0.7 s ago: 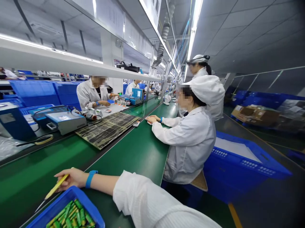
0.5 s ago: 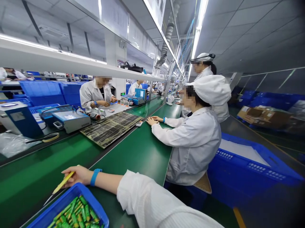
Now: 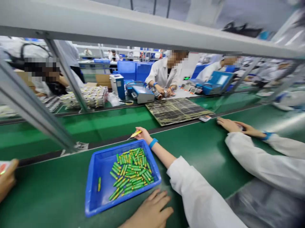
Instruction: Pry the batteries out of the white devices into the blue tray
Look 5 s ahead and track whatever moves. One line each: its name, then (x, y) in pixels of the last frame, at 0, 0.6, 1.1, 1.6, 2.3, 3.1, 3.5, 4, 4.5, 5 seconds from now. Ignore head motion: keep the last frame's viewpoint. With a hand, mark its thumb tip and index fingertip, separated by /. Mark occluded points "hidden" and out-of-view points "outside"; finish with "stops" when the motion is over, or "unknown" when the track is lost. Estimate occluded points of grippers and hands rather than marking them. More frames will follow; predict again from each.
yellow pry tool: (136, 134) (137, 135) (136, 135) (136, 135) (137, 135) (137, 134) (139, 127) (144, 150) (142, 155) (139, 169)
white device with battery compartment: (3, 168) (3, 168) (3, 168) (3, 168) (3, 168) (121, 168) (118, 161) (121, 161) stops
left hand: (168, 218)/(171, 210) (169, 226)/(173, 214) (166, 223)/(173, 214) (164, 222)/(173, 215) (123, 194)/(135, 177) (119, 156)/(128, 158) (118, 151)/(125, 148) (125, 158)/(123, 150) (126, 157)/(124, 151) (126, 159)/(123, 152)
right hand: (135, 126)/(139, 131) (136, 128)/(141, 132) (136, 128)/(140, 132) (136, 128)/(140, 132) (137, 128)/(141, 132) (138, 128)/(139, 131) (140, 126)/(141, 126) (130, 158)/(136, 156) (128, 161)/(135, 160) (128, 168)/(132, 172)

